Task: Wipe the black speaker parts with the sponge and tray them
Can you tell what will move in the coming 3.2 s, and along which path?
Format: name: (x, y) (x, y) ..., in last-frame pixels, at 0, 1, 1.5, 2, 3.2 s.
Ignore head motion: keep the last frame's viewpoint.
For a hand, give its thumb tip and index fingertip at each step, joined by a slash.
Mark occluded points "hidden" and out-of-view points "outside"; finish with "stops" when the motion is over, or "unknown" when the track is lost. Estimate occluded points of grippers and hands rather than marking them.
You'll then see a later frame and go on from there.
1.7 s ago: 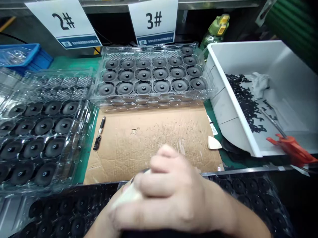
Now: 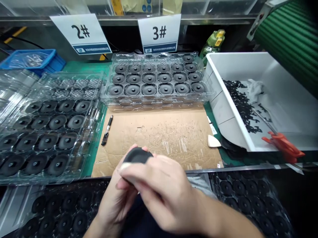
white wedge-shaped sponge: (126, 167) (126, 176) (164, 167) (147, 163) (133, 176)
round black speaker part: (138, 162) (136, 167) (134, 170) (137, 165) (132, 164)
right hand: (143, 180)/(126, 169) (138, 185)/(118, 190) (167, 166)/(161, 157) (160, 168)/(140, 165) (152, 182)/(137, 169)

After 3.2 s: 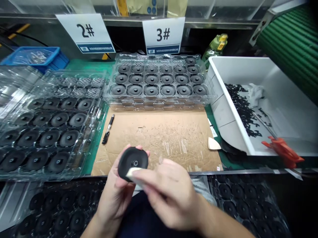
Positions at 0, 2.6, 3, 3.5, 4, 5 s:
white wedge-shaped sponge: (135, 175) (123, 166) (162, 159) (132, 169) (123, 176) (113, 169)
round black speaker part: (133, 164) (142, 177) (140, 172) (141, 189) (139, 185) (136, 176)
left hand: (128, 176)/(131, 149) (132, 175)/(141, 156) (126, 174)/(139, 154) (136, 183)/(139, 159) unknown
right hand: (153, 182)/(139, 169) (150, 167)/(132, 166) (166, 159)/(159, 153) (143, 188)/(127, 172) (152, 170)/(132, 170) (141, 162)/(122, 161)

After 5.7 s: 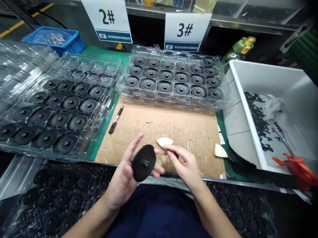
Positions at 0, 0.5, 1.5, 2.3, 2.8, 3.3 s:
round black speaker part: (144, 163) (154, 171) (160, 183) (75, 206) outside (24, 231)
left hand: (132, 167)/(139, 136) (161, 191)/(139, 141) (167, 216)/(164, 160) (65, 214)/(73, 210) outside (18, 229)/(15, 226)
right hand: (171, 153)/(164, 148) (166, 181)/(164, 172) (173, 192)/(173, 184) (169, 129)/(167, 127) unknown

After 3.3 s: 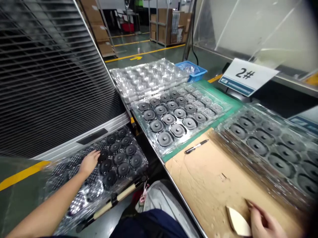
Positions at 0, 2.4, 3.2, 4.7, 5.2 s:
round black speaker part: hidden (280, 227) outside outside outside
left hand: (103, 153)/(103, 149) (227, 176)/(231, 180) (216, 194)/(220, 180) (220, 192)/(223, 179) (221, 193)/(224, 179)
right hand: (254, 211)/(252, 204) (271, 235)/(280, 212) outside outside outside

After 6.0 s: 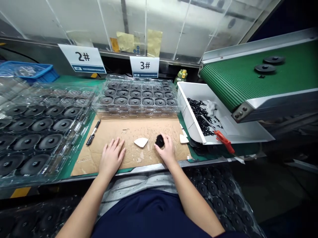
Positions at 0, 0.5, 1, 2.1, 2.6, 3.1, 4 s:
white wedge-shaped sponge: (141, 142) (141, 142) (141, 142) (107, 138) (123, 130) (120, 126) (114, 132)
round black speaker part: (160, 141) (145, 163) (130, 162) (110, 141) (121, 142) (124, 145) (117, 150)
left hand: (125, 149)/(124, 141) (133, 176)/(134, 158) (131, 173)/(129, 153) (109, 137)/(112, 132) (110, 140)/(120, 136) (117, 142)/(128, 138) (121, 147)/(127, 142)
right hand: (156, 144)/(161, 134) (146, 161)/(142, 155) (131, 153)/(128, 153) (111, 139)/(103, 135) (129, 135)/(121, 131) (129, 130)/(121, 128) (125, 144)/(116, 136)

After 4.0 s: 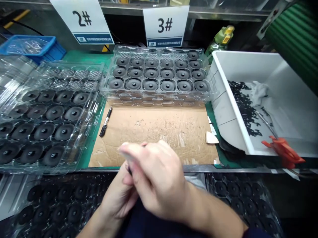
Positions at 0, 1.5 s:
white wedge-shaped sponge: (124, 149) (169, 158)
round black speaker part: (130, 169) (132, 155)
left hand: (136, 168)/(144, 153) (117, 157)/(131, 141)
right hand: (142, 173)/(127, 156) (172, 158)/(168, 152)

